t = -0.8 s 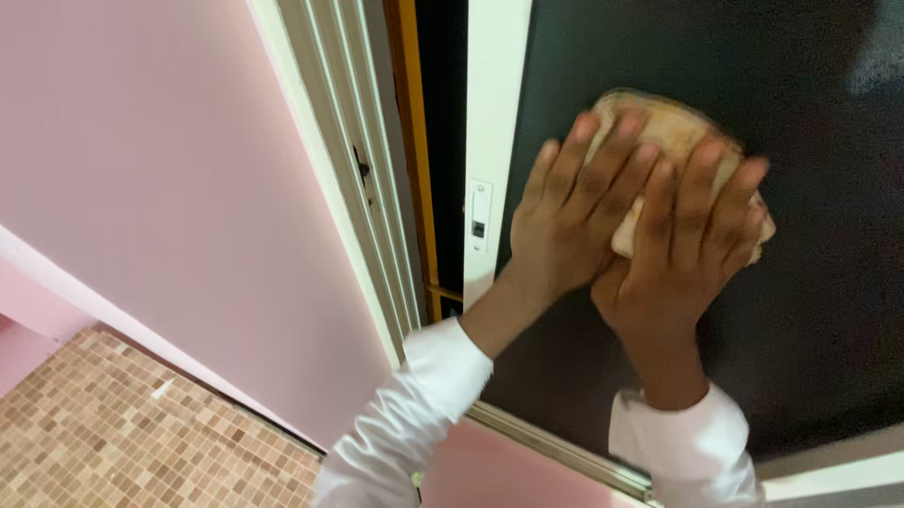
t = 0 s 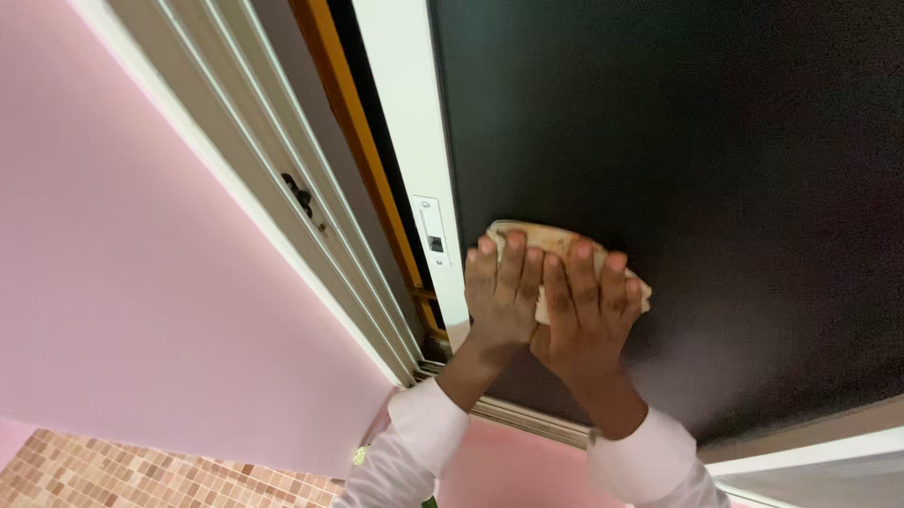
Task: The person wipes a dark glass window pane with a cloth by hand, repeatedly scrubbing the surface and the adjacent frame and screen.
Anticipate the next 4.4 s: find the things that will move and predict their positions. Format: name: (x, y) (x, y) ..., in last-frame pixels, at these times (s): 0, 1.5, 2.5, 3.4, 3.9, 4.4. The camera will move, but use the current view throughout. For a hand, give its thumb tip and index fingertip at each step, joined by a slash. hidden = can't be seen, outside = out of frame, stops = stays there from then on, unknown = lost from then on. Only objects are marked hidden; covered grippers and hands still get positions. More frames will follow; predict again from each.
beige cleaning cloth: (562, 265) (606, 283) (679, 238) (579, 281) (527, 213) (495, 255)
dark sliding window panel with white frame: (657, 212) (657, 212) (711, 235) (750, 220) (696, 222) (676, 207)
left hand: (537, 281)/(526, 247) (584, 292)/(587, 261) (646, 270)/(653, 224) (553, 284)/(551, 259) (509, 235)/(494, 197) (495, 271)/(471, 246)
right hand: (549, 300)/(555, 253) (596, 312)/(607, 268) (658, 281)/(676, 228) (570, 299)/(577, 266) (532, 256)/(523, 212) (502, 289)/(493, 251)

